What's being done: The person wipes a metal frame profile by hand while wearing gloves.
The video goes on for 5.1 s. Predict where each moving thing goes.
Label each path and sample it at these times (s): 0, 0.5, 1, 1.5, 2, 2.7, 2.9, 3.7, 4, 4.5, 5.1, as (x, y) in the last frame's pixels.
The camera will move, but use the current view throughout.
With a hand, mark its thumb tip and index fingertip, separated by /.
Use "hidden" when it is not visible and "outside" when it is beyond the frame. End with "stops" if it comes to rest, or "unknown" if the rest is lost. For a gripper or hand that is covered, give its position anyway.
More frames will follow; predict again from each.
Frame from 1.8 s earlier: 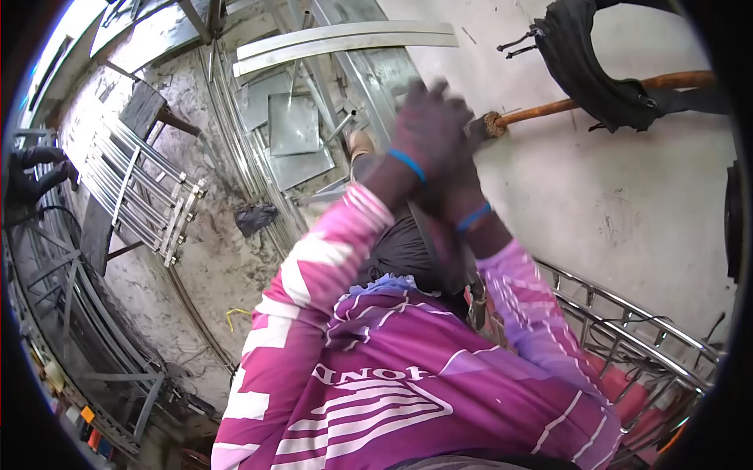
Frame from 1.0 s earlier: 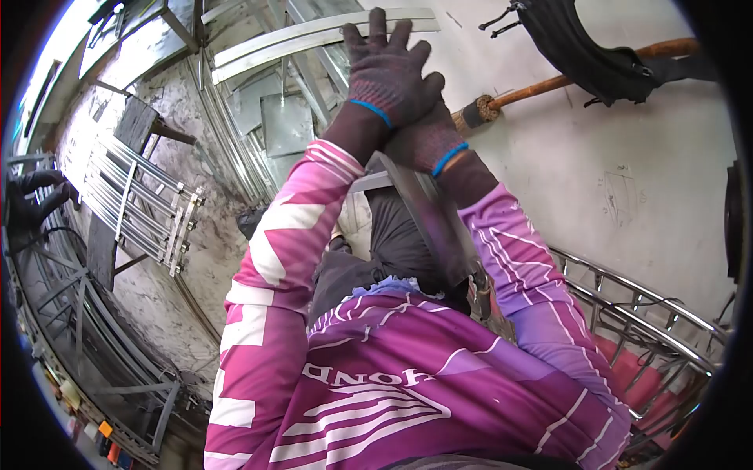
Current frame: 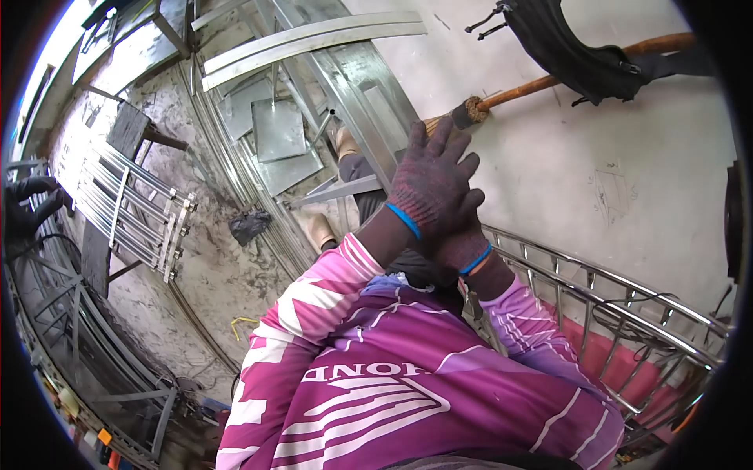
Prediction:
dark grey sandpaper sheet: hidden hidden hidden hidden (394, 172) (413, 167) (400, 147) (349, 77) (397, 147) (378, 115) (367, 86)
left hand: (477, 194)/(472, 156) (462, 143)/(447, 102) (438, 90)/(423, 54) (456, 127)/(443, 89) (467, 199)/(462, 158) (473, 199)/(491, 169) (452, 109)/(444, 95) (430, 71)/(423, 71) (470, 169)/(457, 164) (450, 133)/(445, 124) (442, 92)/(436, 84)
right hand: (399, 216)/(403, 169) (379, 181)/(383, 137) (360, 140)/(364, 99) (376, 163)/(379, 121) (406, 219)/(406, 181) (404, 214)/(405, 177) (379, 158)/(383, 116) (370, 144)/(367, 113) (403, 204)/(399, 173) (386, 176)/(385, 143) (377, 150)/(377, 121)

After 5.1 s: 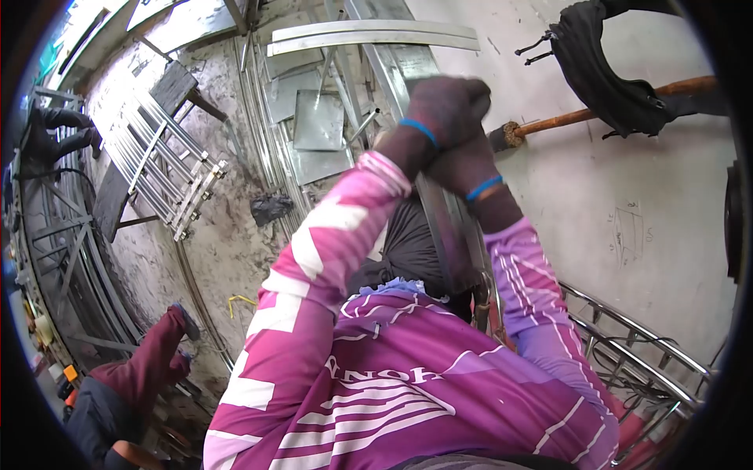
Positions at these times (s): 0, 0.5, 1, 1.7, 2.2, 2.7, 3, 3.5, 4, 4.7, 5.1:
dark grey sandpaper sheet: (419, 86) (412, 90) (432, 153) (424, 137) (429, 142) (406, 84) (429, 154) (411, 111) hidden hidden (437, 144)
left hand: (487, 103)/(482, 96) (481, 106)/(478, 96) (496, 179)/(495, 168) (487, 164)/(488, 151) (490, 169)/(490, 158) (475, 99)/(472, 89) (488, 190)/(490, 178) (479, 137)/(478, 123) (467, 78)/(465, 70) (479, 84)/(474, 78) (501, 173)/(499, 159)
right hand: (418, 147)/(422, 121) (413, 149)/(418, 121) (427, 196)/(436, 161) (420, 188)/(427, 155) (420, 191)/(422, 158) (410, 146)/(418, 117) (427, 203)/(433, 174) (412, 161)/(418, 127) (399, 135)/(407, 104) (417, 138)/(423, 110) (427, 200)/(438, 160)

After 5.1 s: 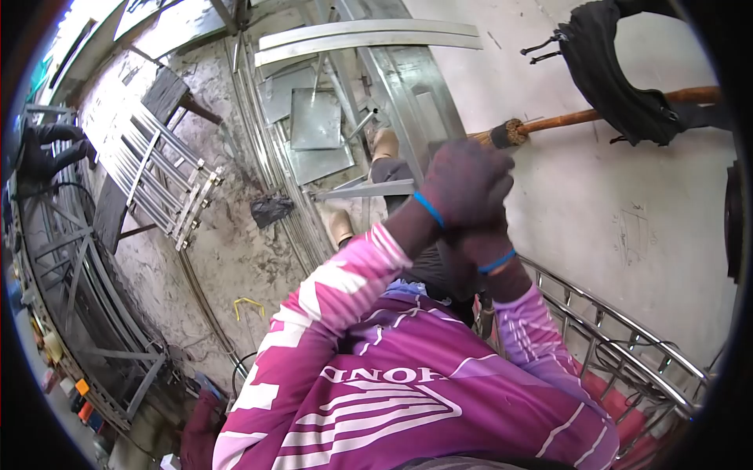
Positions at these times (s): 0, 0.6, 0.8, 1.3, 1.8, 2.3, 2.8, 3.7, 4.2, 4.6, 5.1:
dark grey sandpaper sheet: (440, 152) (449, 163) (430, 115) (452, 170) (414, 88) (430, 114) (452, 175) (430, 127) (448, 173) (416, 84) (445, 145)
left hand: (507, 183)/(505, 167) (510, 205)/(510, 188) (499, 142)/(492, 128) (514, 215)/(506, 197) (487, 113)/(479, 101) (500, 141)/(494, 131) (511, 215)/(509, 202) (493, 158)/(495, 140) (506, 208)/(502, 198) (485, 113)/(483, 106) (503, 186)/(494, 179)
right hand: (430, 210)/(441, 168) (439, 227)/(444, 191) (426, 180)/(428, 139) (442, 235)/(452, 195) (417, 155)/(422, 118) (426, 171)/(432, 135) (445, 241)/(453, 199) (428, 181)/(425, 153) (439, 243)/(443, 203) (413, 158)/(424, 121) (435, 199)/(439, 169)

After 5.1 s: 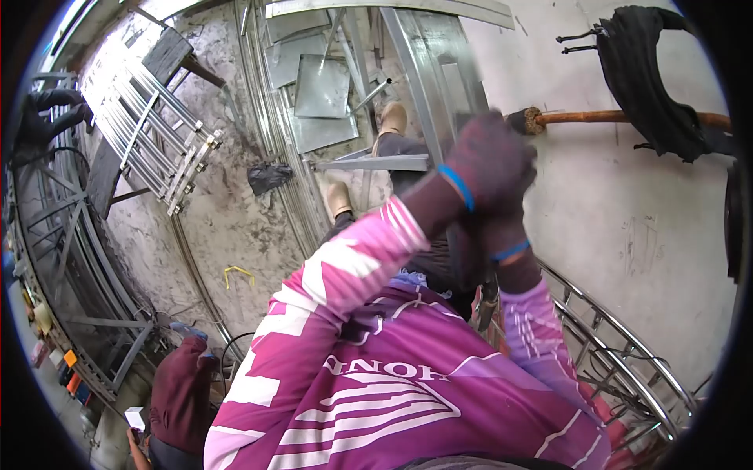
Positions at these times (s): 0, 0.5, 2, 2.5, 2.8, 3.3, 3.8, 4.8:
dark grey sandpaper sheet: (466, 122) (463, 121) (453, 81) (473, 120) (484, 145) (499, 186) (477, 98) (471, 109)
left hand: (524, 174)/(515, 165) (522, 162)/(515, 155) (522, 115)/(519, 106) (527, 151)/(520, 142) (523, 69)/(517, 69) (523, 129)/(537, 116) (481, 87)/(479, 46) (478, 100)/(469, 51)
right hand: (449, 178)/(456, 147) (440, 175)/(454, 134) (441, 148)/(448, 110) (445, 180)/(460, 146) (448, 127)/(453, 114) (491, 185)/(507, 144) (489, 178)/(507, 143) (495, 175)/(504, 149)

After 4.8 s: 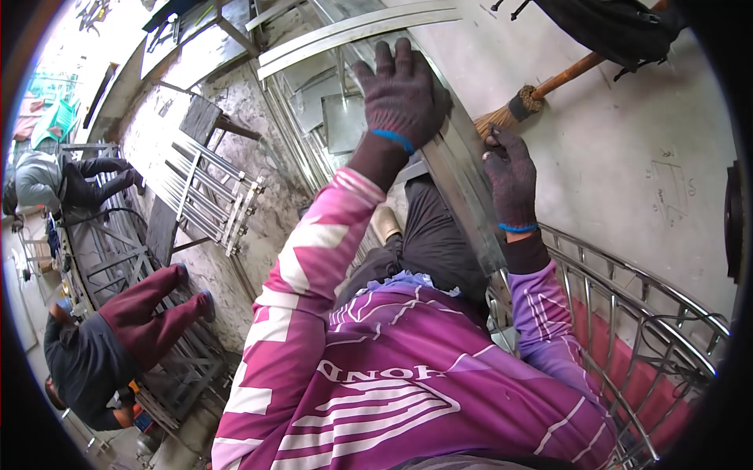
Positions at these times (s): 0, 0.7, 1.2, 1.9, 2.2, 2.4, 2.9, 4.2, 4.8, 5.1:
dark grey sandpaper sheet: (440, 103) (462, 159) (454, 146) (447, 144) (439, 108) (419, 134) (433, 140) (421, 106) (417, 98) hidden
left hand: (444, 94)/(419, 55) (465, 152)/(445, 102) (455, 136)/(446, 95) (470, 185)/(467, 143) (438, 108)/(428, 77) (463, 171)/(459, 132) (476, 185)/(475, 141) (423, 88)/(403, 51) (422, 84)/(405, 49) (463, 171)/(465, 126)

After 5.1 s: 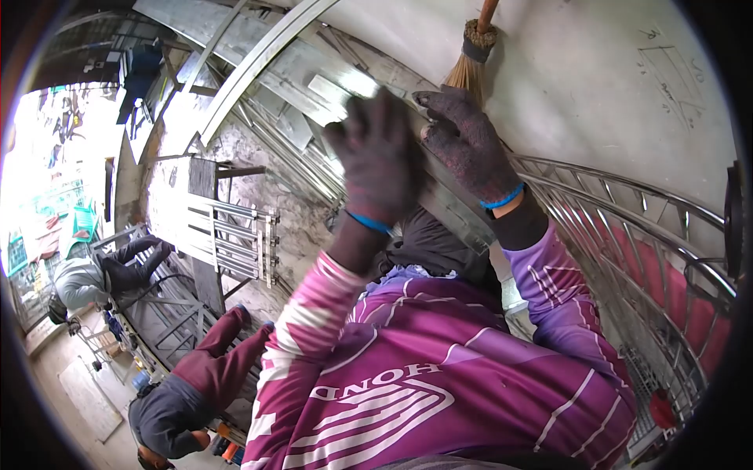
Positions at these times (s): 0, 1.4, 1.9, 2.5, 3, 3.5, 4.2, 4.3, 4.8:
left hand: (415, 151)/(395, 104) (359, 94)/(312, 54) (449, 178)/(434, 127) (418, 161)/(394, 116) (375, 120)/(338, 81) (332, 97)/(310, 65) (343, 107)/(320, 69) (364, 121)/(343, 82) (380, 126)/(346, 87)
right hand: (425, 136)/(421, 104) (336, 69)/(322, 47) (444, 141)/(442, 106) (404, 133)/(391, 91) (381, 99)/(349, 70) (327, 76)/(316, 38) (338, 80)/(333, 43) (357, 95)/(352, 54) (366, 100)/(355, 57)

